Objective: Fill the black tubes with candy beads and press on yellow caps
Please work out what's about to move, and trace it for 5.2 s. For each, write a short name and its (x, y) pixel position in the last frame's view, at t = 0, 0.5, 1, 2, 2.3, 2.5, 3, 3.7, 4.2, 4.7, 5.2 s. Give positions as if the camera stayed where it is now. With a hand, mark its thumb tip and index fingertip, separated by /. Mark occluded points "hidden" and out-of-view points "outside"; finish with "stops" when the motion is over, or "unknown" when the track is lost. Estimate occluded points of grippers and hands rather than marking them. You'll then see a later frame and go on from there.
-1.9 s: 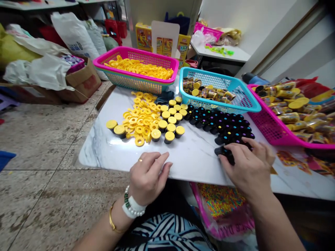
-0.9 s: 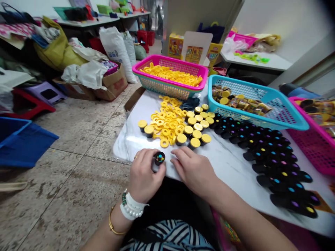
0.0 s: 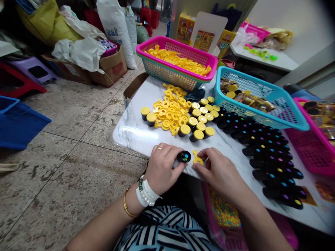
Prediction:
black candy tube: (184, 157) (186, 158) (182, 158) (184, 158) (184, 159) (185, 156) (178, 158) (149, 131) (150, 134) stops
yellow cap: (198, 160) (196, 161) (186, 156) (185, 156) (186, 158) (187, 156) (182, 157) (153, 126) (150, 129) stops
black candy tube: hidden hidden hidden hidden hidden hidden hidden (225, 123) (220, 128) (215, 151) (197, 158)
left hand: (184, 161)/(184, 153) (186, 161)/(186, 153) (187, 163)/(186, 158) (190, 161)/(185, 156) (187, 159)/(180, 159) (183, 159)/(179, 158) (178, 160)/(177, 160) (155, 133)/(147, 127) (150, 137)/(143, 130) (195, 160)/(196, 148) (197, 163)/(198, 154)
right hand: (196, 163)/(198, 156) (196, 157)/(198, 160) (186, 151)/(193, 155) (183, 154)/(189, 156) (181, 159)/(186, 156) (181, 160)/(186, 157) (183, 164)/(185, 150) (230, 128)/(229, 123) (229, 130)/(227, 131) (226, 158)/(220, 156) (233, 159)/(231, 157)

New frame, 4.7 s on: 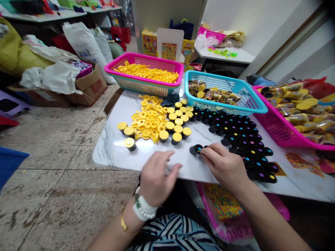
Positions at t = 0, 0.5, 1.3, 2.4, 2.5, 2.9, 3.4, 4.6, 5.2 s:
black candy tube: (196, 150) (180, 161) (148, 166) (163, 163) (162, 163) (164, 163) (159, 163) (164, 165) (137, 154)
yellow cap: hidden hidden (159, 153) (163, 162) (163, 162) (164, 162) (161, 161) (164, 163) (136, 150)
left hand: (176, 164)/(174, 153) (181, 166)/(180, 156) (148, 171)/(147, 162) (162, 167)/(161, 163) (162, 168)/(161, 163) (161, 169)/(161, 164) (163, 164)/(163, 162) (166, 167)/(168, 158) (142, 156)/(132, 146)
right hand: (206, 154)/(201, 153) (211, 154)/(210, 152) (163, 163)/(156, 156) (162, 160)/(159, 154) (161, 158)/(161, 154) (161, 157)/(165, 157) (160, 159)/(164, 159) (162, 158)/(167, 156) (180, 150)/(183, 141)

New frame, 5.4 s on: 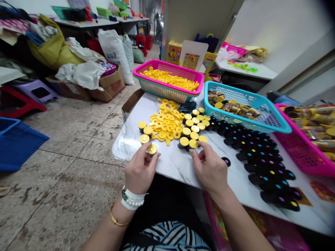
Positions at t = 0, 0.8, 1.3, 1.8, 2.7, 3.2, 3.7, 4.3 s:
black candy tube: (151, 153) (147, 147) (148, 144) stops
yellow cap: (152, 149) (146, 142) stops
black candy tube: (226, 162) (226, 162) (226, 162) (208, 174) (208, 177) (208, 172) (207, 175) (207, 179)
yellow cap: hidden hidden hidden (220, 177) (214, 177) (214, 172) (215, 179) (212, 177)
left hand: (156, 154)/(152, 144) (148, 152)/(146, 141) (222, 176)/(222, 163) (209, 180)/(210, 172) (211, 183)/(209, 180) (217, 176)/(212, 179) (219, 183)/(215, 175) (214, 182)/(212, 176)
right hand: (193, 152)/(197, 144) (167, 149)/(165, 145) (202, 194)/(197, 188) (224, 177)/(219, 174) (215, 172)/(220, 177) (216, 173)/(221, 177) (214, 172)/(217, 174) (225, 174)/(222, 173)

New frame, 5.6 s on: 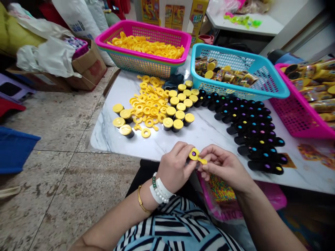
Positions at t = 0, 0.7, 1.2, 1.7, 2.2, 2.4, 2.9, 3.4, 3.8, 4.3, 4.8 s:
black candy tube: (190, 156) (188, 155) (167, 159) (114, 136) stops
yellow cap: (194, 154) (191, 155) (170, 157) (112, 131) (109, 131) stops
black candy tube: hidden hidden hidden hidden (200, 98) (200, 98) (201, 133) (195, 141) (196, 140) (197, 141) (193, 152)
yellow cap: (146, 133) (146, 133) (146, 133) (146, 133) (146, 133) (146, 133) (146, 133) (162, 154) (190, 169) (207, 142) (199, 150)
left hand: (194, 159)/(196, 150) (193, 160)/(191, 156) (172, 160)/(167, 151) (124, 136)/(116, 137) (121, 140)/(99, 131) (120, 143)/(100, 134) (129, 154)/(127, 150) (160, 162)/(160, 158) (184, 178)/(187, 175) (199, 149)/(199, 138) (198, 156)/(196, 151)
right hand: (201, 165)/(201, 157) (194, 153)/(196, 151) (195, 152)/(192, 148) (183, 161)/(186, 159) (203, 105)/(200, 102) (201, 105)/(200, 101) (206, 135)/(206, 136) (201, 147)/(201, 145) (193, 169)/(192, 159) (211, 142)/(207, 140) (199, 146)/(200, 148)

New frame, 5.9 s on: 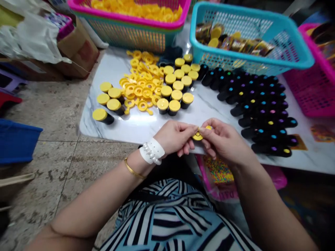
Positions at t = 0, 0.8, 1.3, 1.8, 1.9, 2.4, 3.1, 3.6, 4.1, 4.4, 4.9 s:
black candy tube: (106, 104) (106, 104) (106, 104) (106, 104) (106, 104) (106, 104) (98, 108) (98, 104) stops
yellow cap: (103, 98) (103, 98) (103, 98) (103, 98) (103, 98) (103, 98) (96, 104) (96, 99) stops
black candy tube: (107, 119) (107, 119) (107, 119) (107, 119) (107, 119) (107, 119) (102, 120) (98, 122) (103, 117) stops
yellow cap: (100, 114) (100, 114) (100, 114) (100, 114) (100, 114) (100, 114) (96, 116) (93, 117) (98, 113) stops
black candy tube: (193, 138) (190, 142) (192, 141) (192, 142) (185, 146) (127, 127) (114, 118) stops
yellow cap: (198, 135) (195, 140) (196, 138) (195, 139) (188, 142) (126, 121) (111, 114) stops
left hand: (199, 129)/(201, 143) (199, 144)/(194, 141) (198, 144)/(197, 134) (198, 145)/(195, 141) (188, 145)/(185, 139) (136, 134)/(131, 120) (112, 124)/(119, 115) (110, 126)/(86, 105) (109, 138)/(92, 122) (111, 140)/(96, 127) (120, 147)/(114, 136)
right hand: (198, 130)/(202, 132) (198, 136)/(201, 139) (207, 132)/(207, 138) (194, 138)/(200, 139) (197, 137)/(200, 138) (165, 140)/(162, 139) (136, 118)/(127, 107) (137, 128)/(133, 123) (125, 159)/(126, 132) (121, 156)/(120, 121) (140, 156)/(136, 138)

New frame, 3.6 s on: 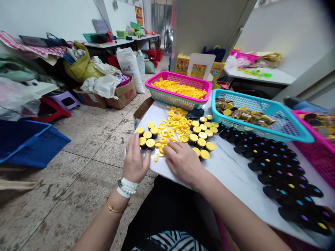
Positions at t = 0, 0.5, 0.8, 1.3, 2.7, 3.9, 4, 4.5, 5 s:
yellow cap: hidden hidden hidden hidden (238, 173) (249, 193) (242, 190) (213, 180) (213, 182)
left hand: (149, 150)/(142, 132) (147, 160)/(141, 145) (148, 162)/(141, 149) (155, 170)/(154, 159) (233, 132)/(229, 130) (210, 187)/(213, 175) (211, 187)/(213, 176) (208, 186)/(212, 180) (217, 187)/(212, 176)
right hand: (169, 156)/(165, 151) (155, 183)/(160, 158) (153, 180)/(159, 148) (170, 184)/(170, 165) (239, 176)/(235, 176) (243, 191)/(243, 194) (238, 189)/(238, 192) (214, 176)/(219, 180) (213, 175)/(219, 181)

